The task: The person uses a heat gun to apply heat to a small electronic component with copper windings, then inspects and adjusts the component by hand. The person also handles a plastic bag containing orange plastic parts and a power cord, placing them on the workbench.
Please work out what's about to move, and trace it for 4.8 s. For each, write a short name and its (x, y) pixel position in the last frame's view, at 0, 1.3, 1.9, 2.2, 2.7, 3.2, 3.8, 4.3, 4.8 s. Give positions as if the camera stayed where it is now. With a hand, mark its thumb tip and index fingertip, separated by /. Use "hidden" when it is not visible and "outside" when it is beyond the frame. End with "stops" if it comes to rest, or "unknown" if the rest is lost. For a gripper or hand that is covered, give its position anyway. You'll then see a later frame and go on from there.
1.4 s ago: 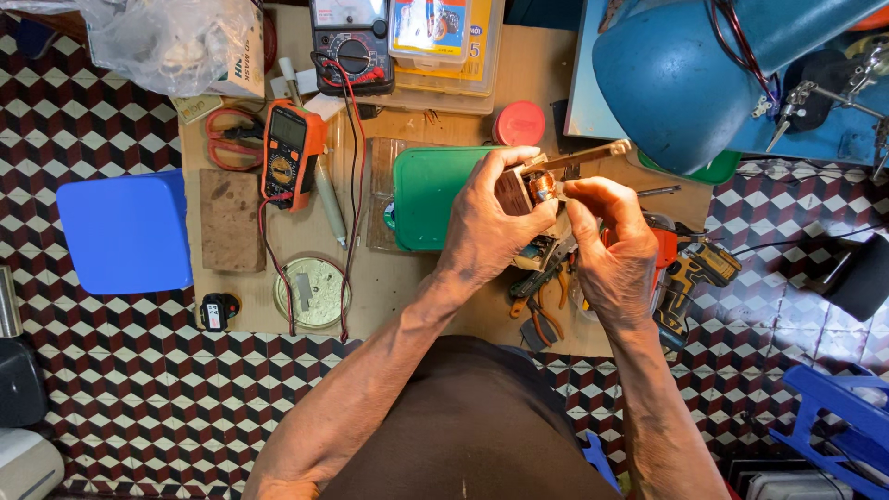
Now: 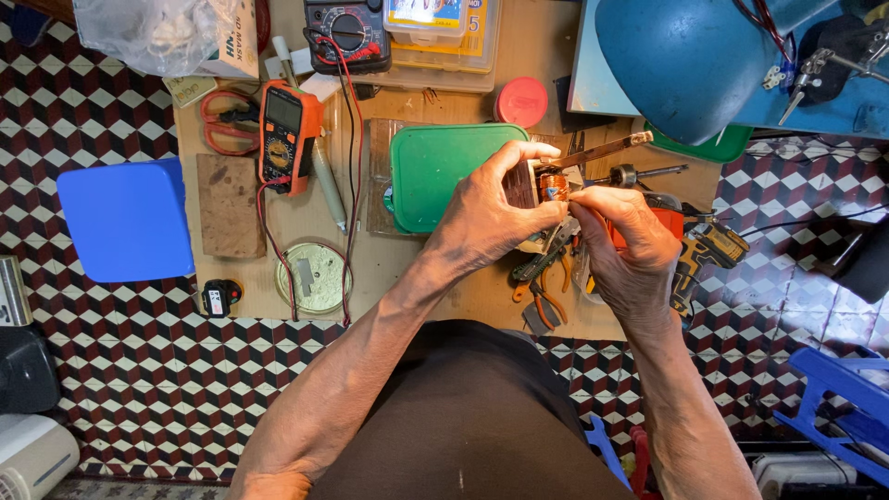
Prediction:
small copper-wound transformer with long prongs: (542, 185) (530, 197) stops
left hand: (561, 209)/(553, 156) (555, 221)/(545, 165) (551, 221)/(536, 160) (551, 223)/(536, 162) (553, 227)/(541, 164) (551, 220)/(533, 158) (548, 219)/(537, 158) stops

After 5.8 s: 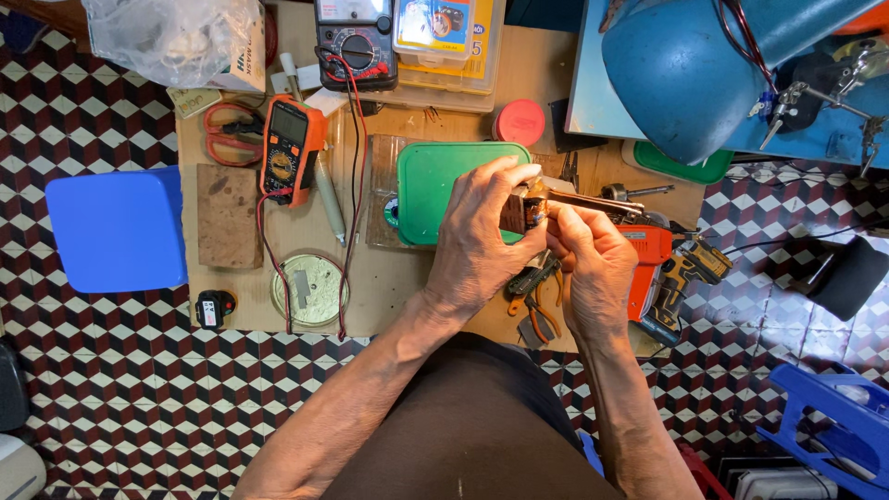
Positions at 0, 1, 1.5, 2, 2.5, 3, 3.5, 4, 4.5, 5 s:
small copper-wound transformer with long prongs: (526, 208) (497, 207) (509, 195) (538, 204) (590, 173) (600, 162) (599, 159) (596, 162) (594, 163) (566, 178)
left hand: (543, 221)/(533, 166) (460, 195)/(511, 173) (447, 219)/(455, 206) (524, 188)/(527, 165) (597, 158)/(606, 134) (625, 142)/(624, 129) (625, 135)/(627, 126) (618, 140)/(617, 129) (618, 141)/(622, 130) (533, 161)/(535, 126)
right hand: (570, 215)/(555, 207) (483, 240)/(519, 187) (492, 222)/(518, 180) (529, 229)/(547, 186) (599, 195)/(607, 151) (626, 178)/(614, 144) (626, 175)/(614, 143) (627, 175)/(616, 137) (621, 176)/(612, 140) (583, 212)/(592, 161)

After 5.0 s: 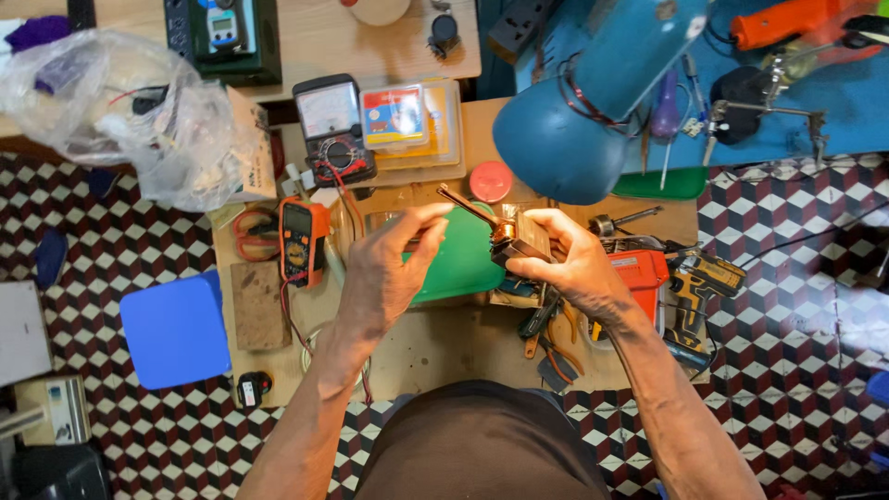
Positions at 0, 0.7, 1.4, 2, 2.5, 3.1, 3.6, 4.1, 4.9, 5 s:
small copper-wound transformer with long prongs: (518, 236) (440, 281) (414, 263) (425, 254) (420, 260) (422, 260) (427, 248) stops
orange soldering gun: (636, 272) (636, 272) (620, 262) (589, 296) (583, 274) (577, 275) (586, 271) (590, 260) (663, 333) (680, 340)
small blue solder spool: (374, 295) (374, 295) (374, 295) (374, 295) (374, 295) (374, 295) (374, 295) (374, 295) (383, 276) (393, 281)
left hand: (449, 237)/(446, 210) (439, 308)/(444, 269) (411, 274)/(418, 246) (431, 277)/(414, 239) (428, 285)/(396, 245) (430, 287)/(400, 246) (295, 301)/(286, 281) (366, 305)/(361, 295) (402, 265)/(395, 260) (403, 262)/(398, 259)
right hand: (514, 269)/(519, 223) (459, 293)/(452, 255) (623, 303)/(650, 288) (529, 333)/(540, 329) (530, 310)/(538, 305) (525, 313)/(530, 316) (527, 309)/(537, 303) (522, 304)/(532, 301) (552, 357)/(556, 340) (555, 362)/(562, 341)

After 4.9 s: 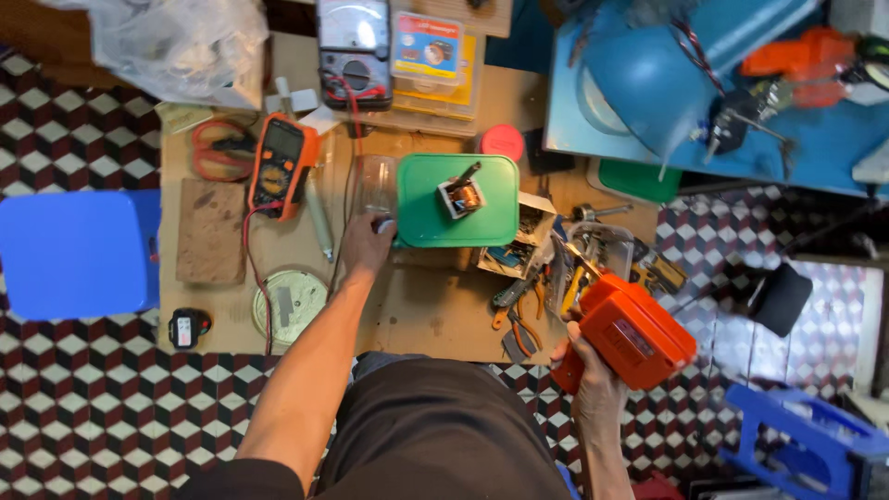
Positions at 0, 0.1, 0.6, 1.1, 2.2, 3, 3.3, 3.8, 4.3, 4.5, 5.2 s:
orange soldering gun: (633, 331) (643, 340) (639, 340) (624, 332) (614, 320) (613, 322) (611, 321) (625, 319) (629, 317) (633, 319) (640, 317)
small blue solder spool: (386, 226) (397, 234) hidden hidden hidden hidden hidden hidden hidden (391, 256) (391, 256)
left hand: (395, 223)/(385, 216) (397, 219)/(389, 217) (390, 241)/(397, 243) (474, 282)/(479, 283) (509, 241)/(509, 249) (508, 240)/(508, 248) (507, 239)/(509, 246) (473, 271)/(470, 277) (402, 238)/(400, 242) (366, 200)/(366, 190) (496, 231)/(470, 196)
right hand: (576, 330)/(576, 316) (580, 335)/(583, 317) (572, 338)/(581, 315) (561, 335)/(564, 311) (556, 332)/(550, 314) (555, 333)/(550, 314) (554, 335)/(551, 315) (568, 329)/(565, 318) (568, 329)/(570, 312) (571, 327)/(572, 313) (579, 327)/(578, 307)

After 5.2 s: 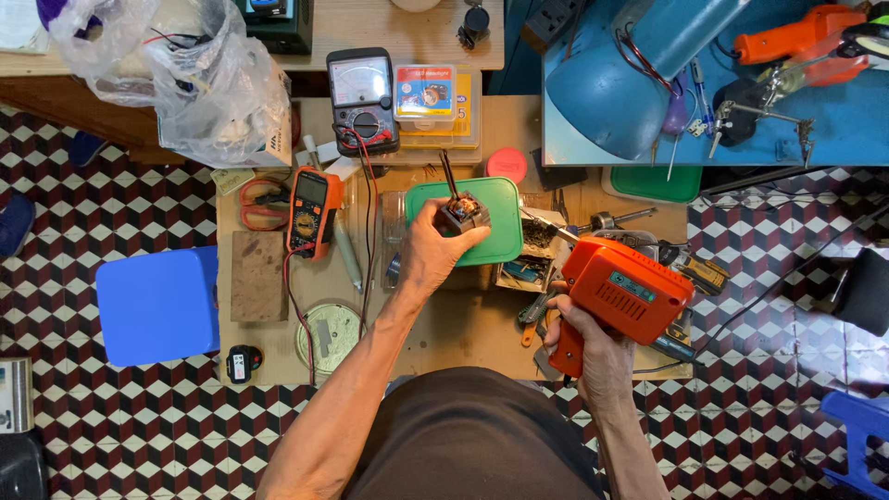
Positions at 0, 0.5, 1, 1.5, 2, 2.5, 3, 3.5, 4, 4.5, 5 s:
small copper-wound transformer with long prongs: (463, 217) (494, 213) (497, 218) (498, 220) (499, 218) (499, 219) (498, 219) (506, 217) (471, 218) (470, 222) (482, 233)
orange soldering gun: (625, 289) (632, 276) (621, 274) (614, 273) (613, 271) (612, 271) (617, 272) (647, 292) (652, 311) (611, 294) (623, 280)
left hand: (482, 233)/(457, 206) (505, 225)/(497, 217) (502, 232)/(502, 220) (503, 232)/(501, 224) (503, 232)/(502, 224) (503, 233)/(501, 224) (502, 233)/(501, 225) (507, 231)/(508, 220) (481, 237)/(460, 208) (485, 243)/(461, 211) (495, 252)/(468, 212)
right hand: (567, 307)/(567, 290) (570, 294)/(569, 274) (563, 294)/(562, 278) (557, 291)/(557, 277) (558, 290)/(560, 276) (556, 290)/(558, 276) (560, 290)/(559, 276) (587, 305)/(588, 290) (642, 335)/(676, 334) (599, 321)/(634, 317) (569, 305)/(597, 284)

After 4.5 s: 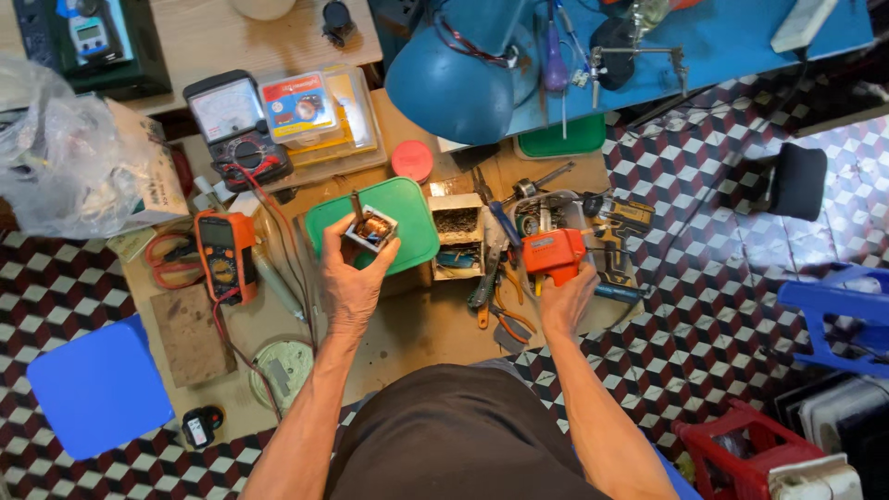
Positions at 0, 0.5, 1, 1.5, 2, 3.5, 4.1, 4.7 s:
small copper-wound transformer with long prongs: (371, 229) (381, 241) (400, 237) (410, 243) (418, 243) (419, 248) (395, 243) (390, 239)
left hand: (401, 242)/(368, 217) (406, 252)/(362, 221) (416, 252)/(403, 227) (426, 264)/(417, 232) (436, 270)/(421, 227) (434, 277)/(421, 231) (414, 261)/(384, 216) (402, 257)/(385, 219)
right hand: (551, 280)/(582, 268) (500, 281)/(524, 253) (408, 260)/(427, 210) (427, 247)/(425, 225) (441, 249)/(437, 241) (442, 248)/(439, 246) (457, 250)/(452, 244) (437, 206)/(436, 201)

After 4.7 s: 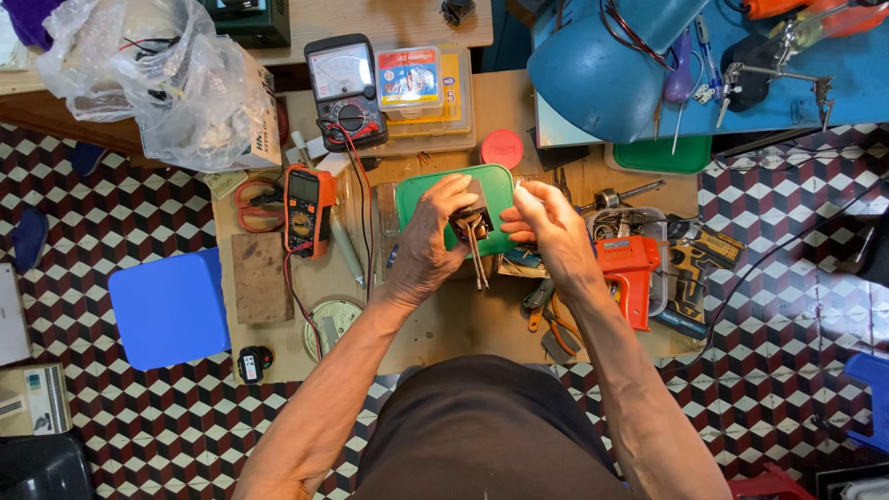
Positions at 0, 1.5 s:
small copper-wound transformer with long prongs: (469, 217) (468, 194)
left hand: (474, 238)/(472, 196) (479, 299)/(475, 284)
right hand: (523, 194)/(518, 189) (469, 209)/(496, 198)

